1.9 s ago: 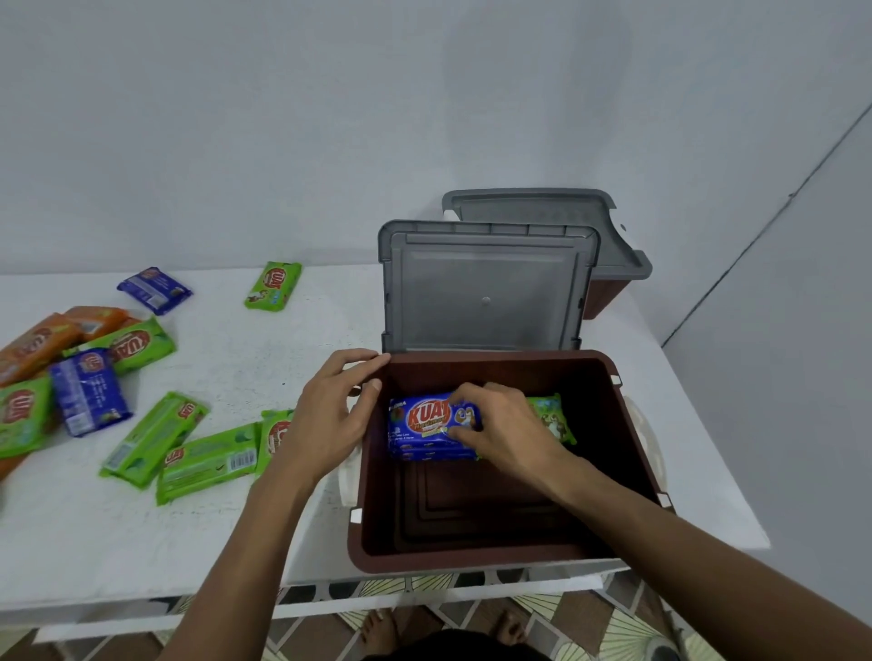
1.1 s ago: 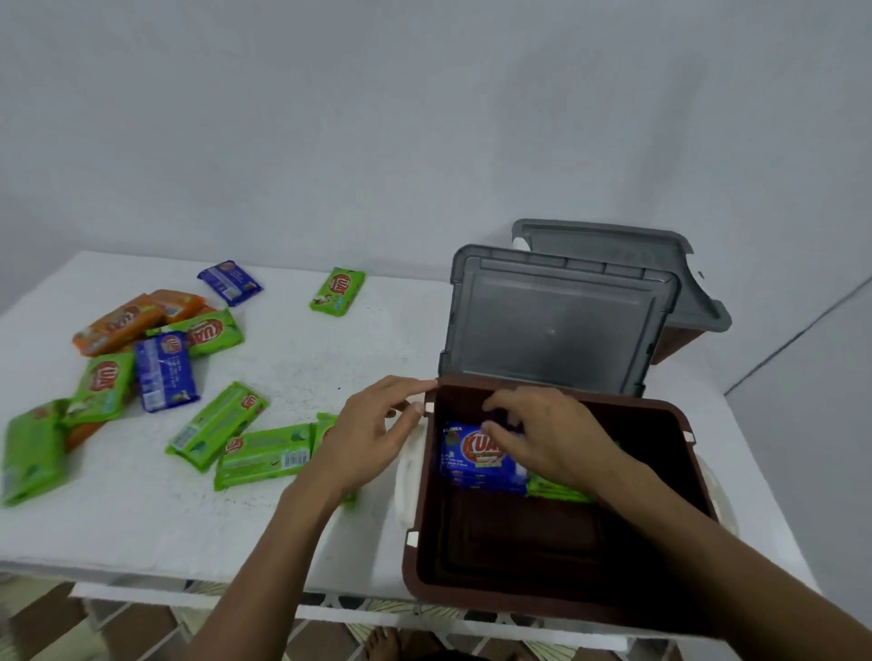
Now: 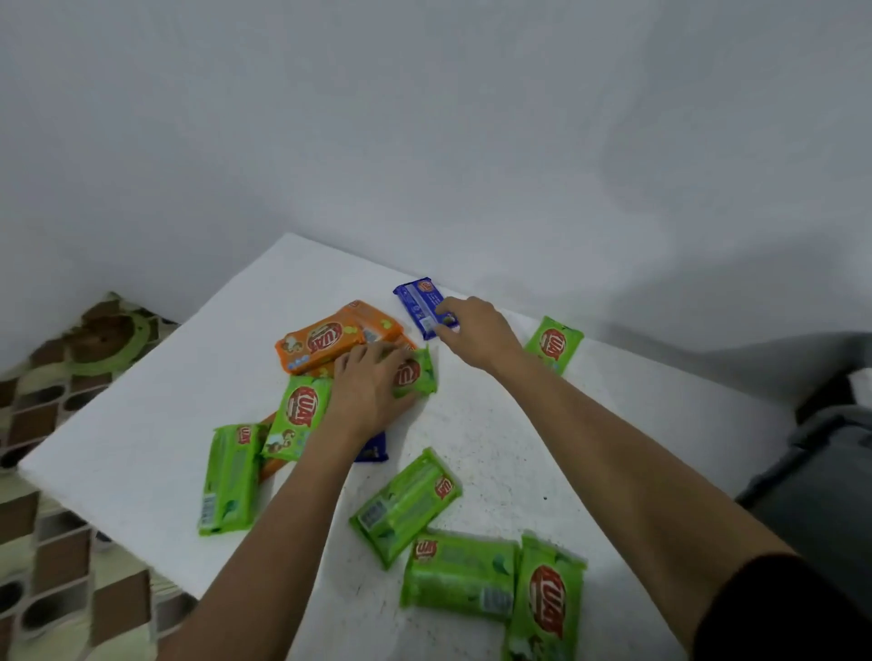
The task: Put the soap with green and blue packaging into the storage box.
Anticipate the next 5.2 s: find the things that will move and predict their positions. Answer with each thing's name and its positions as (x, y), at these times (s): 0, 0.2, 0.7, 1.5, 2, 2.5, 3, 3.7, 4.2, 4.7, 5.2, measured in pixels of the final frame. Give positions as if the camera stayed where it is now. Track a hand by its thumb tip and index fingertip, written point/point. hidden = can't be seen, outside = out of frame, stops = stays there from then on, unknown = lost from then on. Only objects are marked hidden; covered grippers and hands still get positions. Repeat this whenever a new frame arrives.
blue soap packet: (425, 305) (423, 303) (438, 312) (521, 349) (752, 500) outside outside outside outside stops
green soap packet: (403, 372) (403, 372) (402, 373) (427, 370) (601, 489) outside outside outside outside outside outside
left hand: (419, 391)/(409, 352) (411, 393)/(409, 349) (411, 393)/(406, 350) (451, 374)/(429, 343) (589, 441)/(562, 434) (808, 651)/(794, 577) outside/(800, 635) outside/(830, 650) outside outside/(816, 635) (758, 652)/(769, 608)
right hand: (436, 323)/(441, 313) (421, 327)/(426, 307) (439, 343)/(438, 312) (542, 361)/(527, 345) (808, 523)/(779, 476) outside outside outside outside outside outside

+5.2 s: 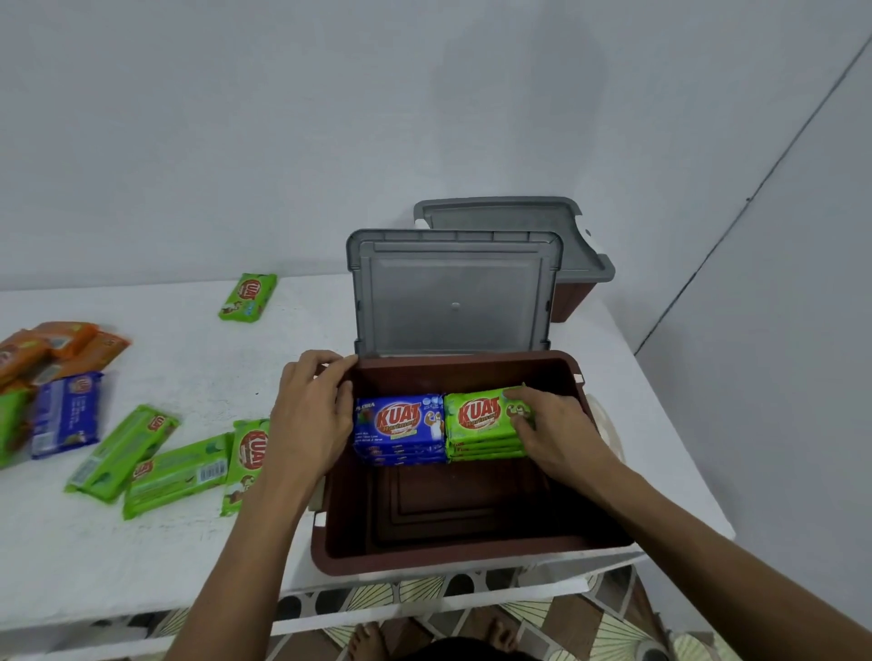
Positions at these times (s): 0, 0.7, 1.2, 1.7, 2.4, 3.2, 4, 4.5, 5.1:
blue soap packet: (67, 413) (67, 413) (67, 413) (67, 413) (71, 408) (159, 344) (405, 372) (397, 404) (397, 409)
green soap packet: (10, 420) (10, 420) (10, 420) (10, 420) outside outside (283, 333) (340, 352) (346, 351)
left hand: (342, 385)/(345, 359) (343, 389)/(345, 362) (238, 421)/(246, 399) (15, 464)/(6, 445) (20, 468)/outside outside (272, 343)/(265, 321) (333, 380)/(322, 346) (339, 374)/(330, 341)
right hand: (514, 410)/(505, 387) (490, 404)/(495, 375) (312, 352)/(312, 337) (99, 397)/(94, 382) (57, 449)/(30, 421) (158, 327)/(145, 320) (430, 368)/(415, 345) (417, 407)/(409, 382) (416, 398)/(415, 371)

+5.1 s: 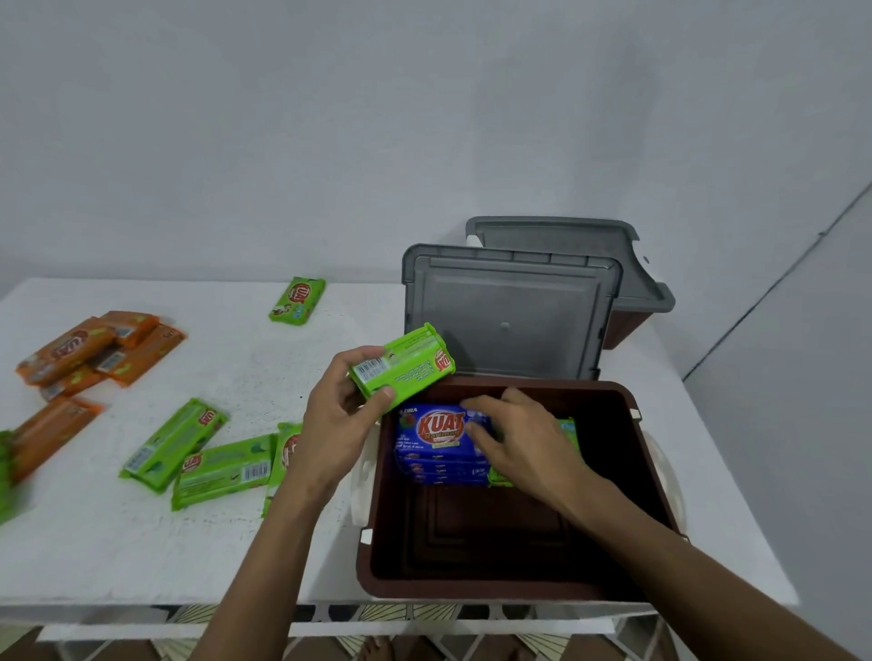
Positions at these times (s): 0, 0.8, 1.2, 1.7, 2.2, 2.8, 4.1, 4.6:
green soap packet: (402, 367) (493, 364) (544, 396) (536, 429) (529, 434) stops
green soap packet: (297, 300) (297, 300) (297, 300) (297, 300) (297, 300) (297, 300) (295, 294) (280, 292)
orange soap packet: (49, 433) (49, 433) (49, 433) (49, 433) (49, 433) (49, 433) hidden (81, 420)
left hand: (392, 389)/(387, 355) (449, 365)/(464, 319) (421, 392)/(428, 368) (401, 397)/(405, 371) (396, 400)/(401, 373) (322, 409)/(334, 389) (94, 416)/(82, 416) (89, 419)/(93, 405)
right hand: (464, 419)/(463, 391) (502, 361)/(482, 348) (554, 392)/(555, 358) (559, 426)/(552, 409) (554, 427)/(544, 404) (422, 360)/(422, 342) (267, 318)/(277, 315) (295, 308)/(269, 301)

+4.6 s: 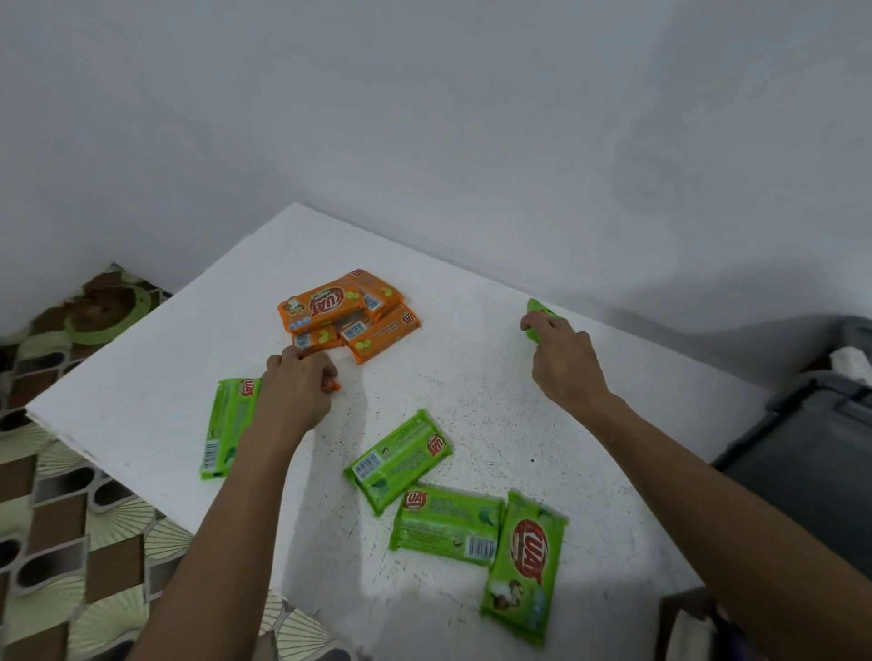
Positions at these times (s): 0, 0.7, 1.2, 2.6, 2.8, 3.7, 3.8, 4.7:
green soap packet: (542, 320) (594, 370) (747, 461) outside outside outside outside outside
orange soap packet: (316, 382) (407, 393) (576, 453) outside outside outside outside outside
left hand: (326, 388)/(330, 372) (422, 393)/(420, 349) (533, 437)/(549, 399) (769, 649)/(816, 612) (767, 644)/(808, 606) outside/(836, 630) outside/(841, 634) outside
right hand: (557, 350)/(528, 327) (627, 386)/(597, 366) (774, 478)/(776, 455) outside outside outside outside outside

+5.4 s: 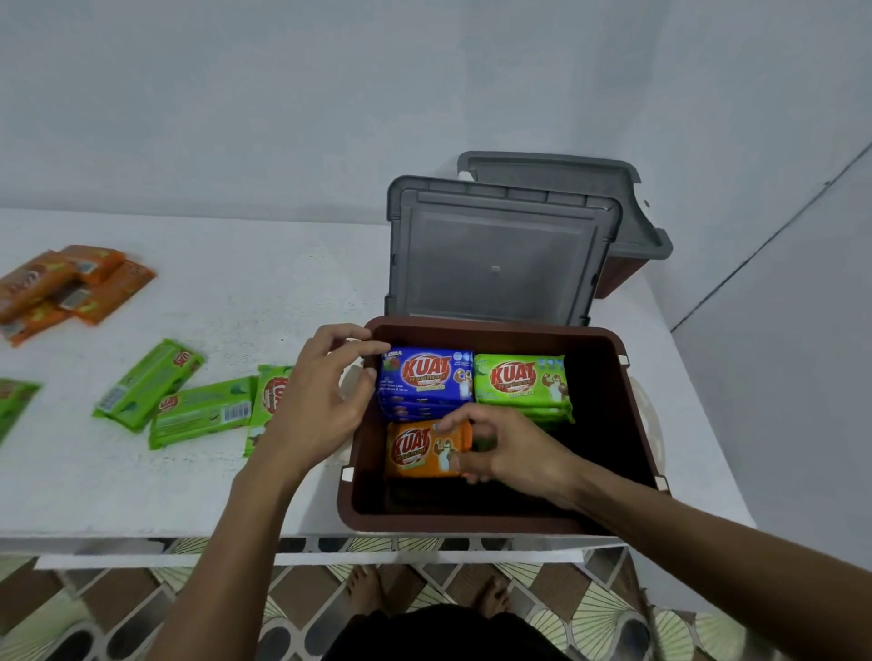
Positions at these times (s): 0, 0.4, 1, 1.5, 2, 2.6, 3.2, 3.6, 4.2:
green soap packet: (12, 406) (12, 406) (12, 406) (12, 406) (12, 406) outside (16, 383) (151, 317) (366, 333)
green soap packet: (203, 412) (203, 412) (203, 412) (203, 412) (203, 412) (190, 414) (202, 364) (291, 327) (496, 366)
left hand: (372, 365)/(384, 340) (374, 367)/(385, 344) (370, 369)/(386, 349) (338, 389)/(350, 368) (129, 409)/(136, 386) outside (56, 393)/outside (181, 333)/(106, 276) (387, 371)/(341, 311)
right hand: (449, 462)/(438, 434) (460, 454)/(453, 440) (481, 463)/(462, 461) (451, 429)/(428, 414) (229, 348)/(212, 343) (189, 437)/(162, 389) (206, 377)/(166, 330) (305, 318)/(299, 297) (502, 368)/(522, 342)

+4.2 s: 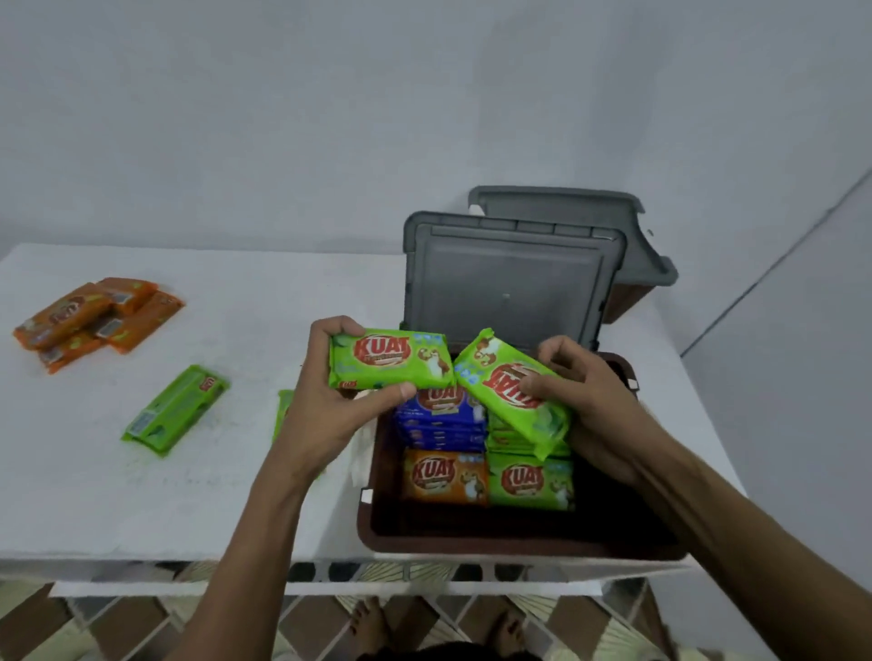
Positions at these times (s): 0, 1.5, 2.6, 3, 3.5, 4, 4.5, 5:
green soap packet: (390, 360) (441, 397) (460, 397) (511, 414) (556, 473) (545, 475) (542, 478) (535, 477)
green soap packet: (512, 391) (545, 471) (549, 482) (549, 482) hidden hidden hidden hidden
left hand: (409, 396)/(366, 339) (444, 418)/(417, 360) (461, 428)/(435, 364) (509, 444)/(486, 374) (443, 409)/(436, 380) (437, 414)/(432, 389) (421, 412)/(422, 394) (293, 401)/(301, 386)
right hand: (518, 393)/(536, 368) (563, 466)/(545, 448) (559, 425)/(557, 428) (546, 417)/(532, 389) (574, 461)/(560, 441) (577, 464)/(560, 444) (574, 458)/(564, 441) (410, 345)/(413, 329)

